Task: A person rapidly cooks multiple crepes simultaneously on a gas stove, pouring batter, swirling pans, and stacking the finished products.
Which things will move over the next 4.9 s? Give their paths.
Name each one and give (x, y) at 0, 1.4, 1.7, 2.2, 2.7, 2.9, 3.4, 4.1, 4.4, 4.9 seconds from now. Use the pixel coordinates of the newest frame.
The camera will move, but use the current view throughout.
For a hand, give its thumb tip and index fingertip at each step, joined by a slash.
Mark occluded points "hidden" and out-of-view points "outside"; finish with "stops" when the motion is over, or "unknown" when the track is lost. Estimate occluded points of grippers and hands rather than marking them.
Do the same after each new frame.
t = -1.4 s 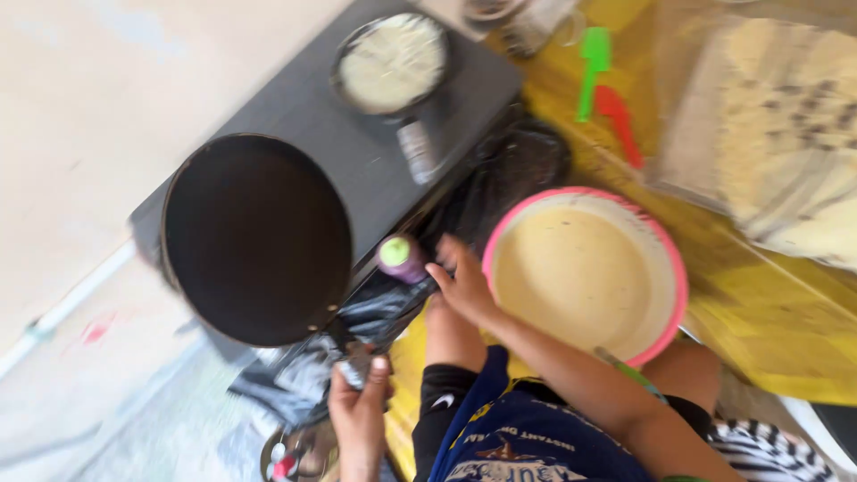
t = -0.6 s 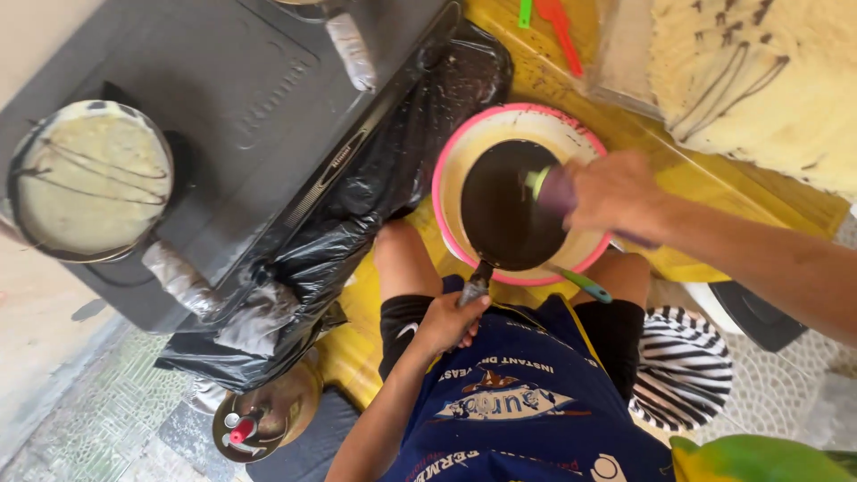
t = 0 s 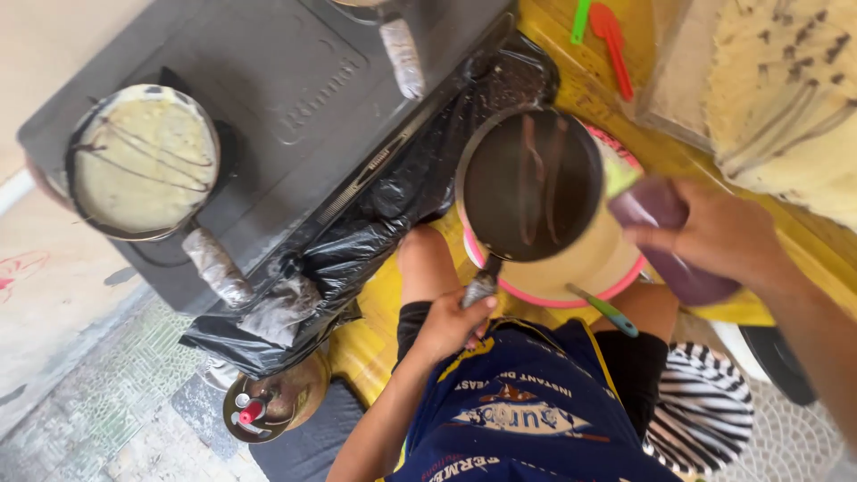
small black frying pan with wrapped handle: (530, 183) (538, 181) (548, 188) (551, 178) (544, 166) (574, 151) (590, 221) (632, 224) (573, 213) (587, 218)
purple squeeze bottle with green cap: (666, 234) (420, 177) stops
ladle with green handle: (603, 309) (671, 261) (675, 268) (657, 219) (667, 190) (671, 220) (656, 219) (706, 223) (712, 239) (615, 296)
left hand: (493, 299)/(484, 316) (495, 267)/(476, 271) (501, 255)/(476, 255) (523, 239)/(513, 264) (526, 267)/(534, 288) (556, 259)/(558, 280) (563, 262)/(541, 283) (567, 293)/(557, 314) (532, 279)/(514, 294) (513, 259)/(498, 267)
right hand: (630, 235)/(663, 204) (726, 285)/(727, 287) (738, 307)/(743, 292) (731, 278)/(734, 247) (733, 258)/(747, 220) (745, 289)/(759, 252) (703, 276)/(710, 256) (746, 285)/(770, 264) (747, 299)/(765, 283) (647, 311)/(642, 315)

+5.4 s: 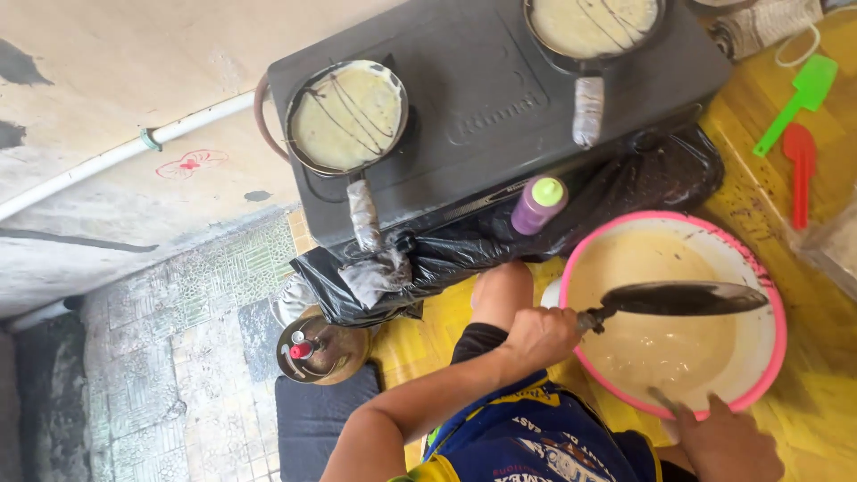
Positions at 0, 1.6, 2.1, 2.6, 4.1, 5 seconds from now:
small black frying pan with wrapped handle: (683, 299) (355, 118) stops
small black frying pan with wrapped handle: (347, 116) outside outside outside (537, 190) (569, 253)
purple squeeze bottle with green cap: (538, 206) (538, 206) (538, 206) (538, 206) hidden (651, 319)
ladle with green handle: (667, 403) (700, 447) stops
crepe with chocolate stripes: (347, 116) outside outside outside stops
right hand: (679, 407)/(715, 400) outside/(856, 388) outside outside outside (636, 358)/(659, 306)

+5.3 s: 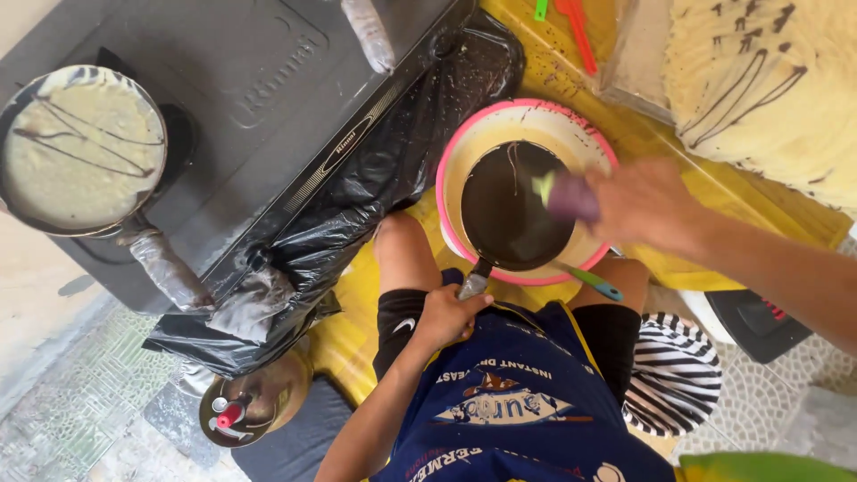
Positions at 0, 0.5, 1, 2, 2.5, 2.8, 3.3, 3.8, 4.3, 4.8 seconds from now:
small black frying pan with wrapped handle: (518, 205) (511, 165) (84, 185) (531, 171) (548, 154) (527, 152) (563, 139) (600, 204) (620, 193) (563, 168)
purple squeeze bottle with green cap: (578, 199) (650, 203) (375, 139) (407, 153) stops
ladle with green handle: (587, 278) (587, 278) (587, 278) (654, 235) (634, 199) (649, 169) (655, 213) (643, 210) (693, 209) (620, 246)
left hand: (489, 299)/(472, 309) (475, 281)/(465, 295) (315, 315)/(290, 327) (486, 239)/(451, 241) (506, 217)/(491, 239) (488, 222)/(480, 246) (543, 248)/(539, 259) (556, 248)/(532, 261) (552, 271)/(540, 281) (492, 231)/(470, 227)
right hand: (592, 225)/(595, 181) (626, 217)/(654, 166) (357, 171)/(383, 118) (706, 270)/(710, 261) (692, 249)/(693, 221) (705, 230)/(715, 198) (717, 280)/(731, 248) (680, 265)/(687, 245) (730, 276)/(750, 249) (651, 283)/(658, 273)

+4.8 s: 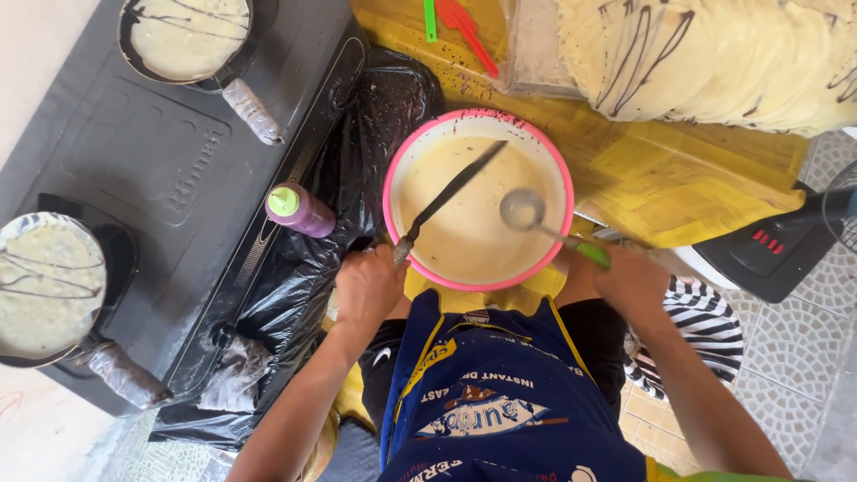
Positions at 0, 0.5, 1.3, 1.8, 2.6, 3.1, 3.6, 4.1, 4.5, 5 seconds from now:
small black frying pan with wrapped handle: (459, 183) (456, 194) (448, 197) (433, 186) (193, 25) (207, 46) stops
small black frying pan with wrapped handle: (186, 33) (186, 33) (186, 33) (186, 33) outside (522, 55) outside outside (226, 194) (316, 243)
purple squeeze bottle with green cap: (299, 212) (299, 212) (299, 212) (299, 212) (299, 212) (299, 212) (299, 212) (299, 212) (331, 200) (375, 184)
ladle with green handle: (556, 236) (526, 261) (533, 263) (558, 281) stops
crepe with chocolate stripes: (189, 33) (189, 33) (189, 33) (189, 33) outside (529, 27) outside outside stops
left hand: (406, 262)/(382, 266) (403, 257)/(377, 267) (411, 273)/(389, 278) (410, 271)/(398, 280) (254, 90)/(279, 108) (226, 113)/(284, 114) (445, 293)/(469, 295) (516, 214)/(500, 190) (335, 318)/(340, 311) (347, 355)/(347, 373)
right hand: (594, 266)/(604, 252) (558, 281)/(551, 272) (542, 274)/(549, 260) (434, 200)/(422, 169) (401, 10)/(364, 13) (612, 136)/(587, 138) (719, 20)/outside (607, 76)/(612, 72) (367, 259)/(370, 278) (360, 210)/(379, 146)

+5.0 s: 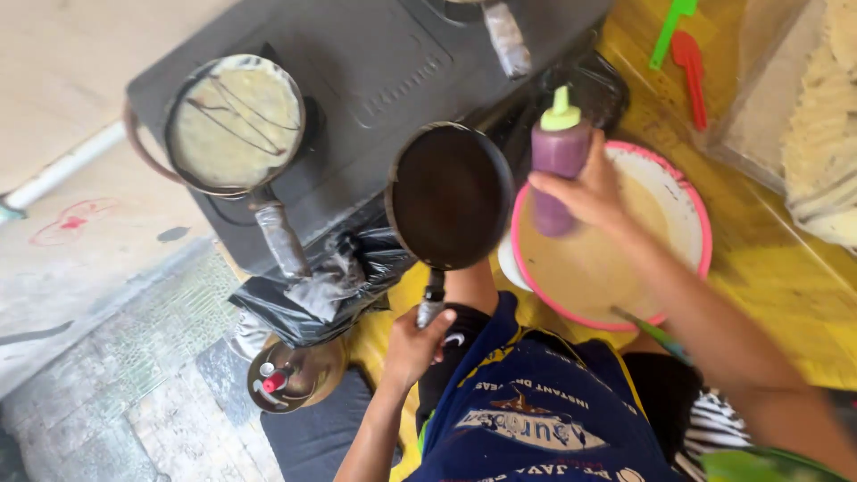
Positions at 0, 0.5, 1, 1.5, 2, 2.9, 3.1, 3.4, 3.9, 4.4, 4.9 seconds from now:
small black frying pan with wrapped handle: (449, 195) (600, 240) (555, 176) (253, 170) (586, 207) (634, 210) (619, 186) (614, 188) (655, 159) (653, 231) (697, 230)
purple squeeze bottle with green cap: (558, 167) (665, 289) (690, 222) (451, 174) (456, 169) stops
ladle with green handle: (652, 333) (652, 333) (652, 333) (652, 333) (640, 295) (707, 254) (736, 232) (772, 204) (744, 234) (711, 236) (830, 226)
left hand: (449, 313)/(437, 329) (547, 321)/(529, 330) (506, 301)/(498, 307) (371, 337)/(366, 327) (534, 301)/(511, 314) (567, 254)/(549, 272) (563, 239)/(546, 260) (545, 254)/(544, 278) (588, 261)/(582, 276) (591, 263)/(566, 272) (594, 309)/(592, 320)
right hand: (529, 185)/(575, 133) (656, 308)/(668, 269) (662, 231)/(704, 188) (444, 213)/(485, 147) (662, 306)/(660, 318) (770, 318)/(778, 287) (807, 295)/(808, 271) (848, 277)/(831, 246) (836, 312)/(812, 281) (755, 306)/(763, 279) outside

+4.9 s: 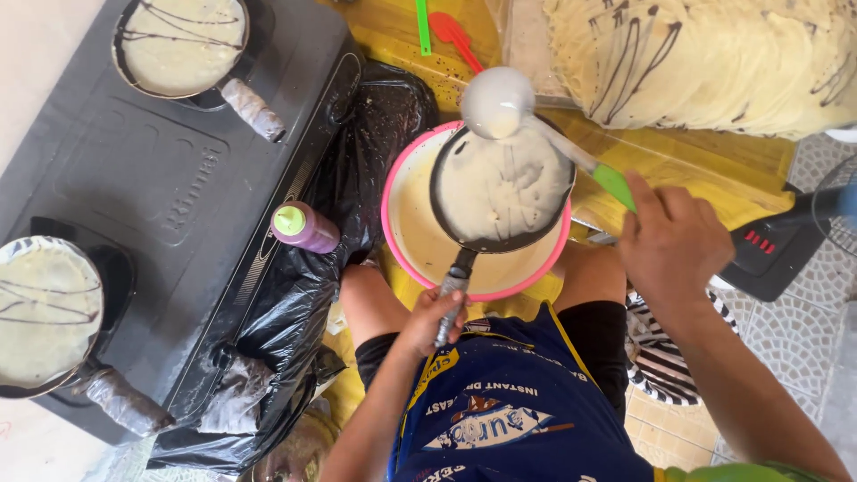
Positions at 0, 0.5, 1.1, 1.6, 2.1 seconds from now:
small black frying pan with wrapped handle: (502, 185) (474, 193) (444, 185) (443, 196) (385, 210)
ladle with green handle: (562, 145) (570, 157) (518, 261) (521, 270) (505, 272)
left hand: (459, 294)/(466, 302) (432, 280)/(425, 293) (377, 266)/(371, 272) (394, 285)/(384, 287) (322, 335)/(302, 312)
right hand: (644, 210)/(630, 173) (628, 209)/(639, 177) (554, 275)/(551, 270) (533, 280)/(534, 260) (241, 353)/(244, 336)

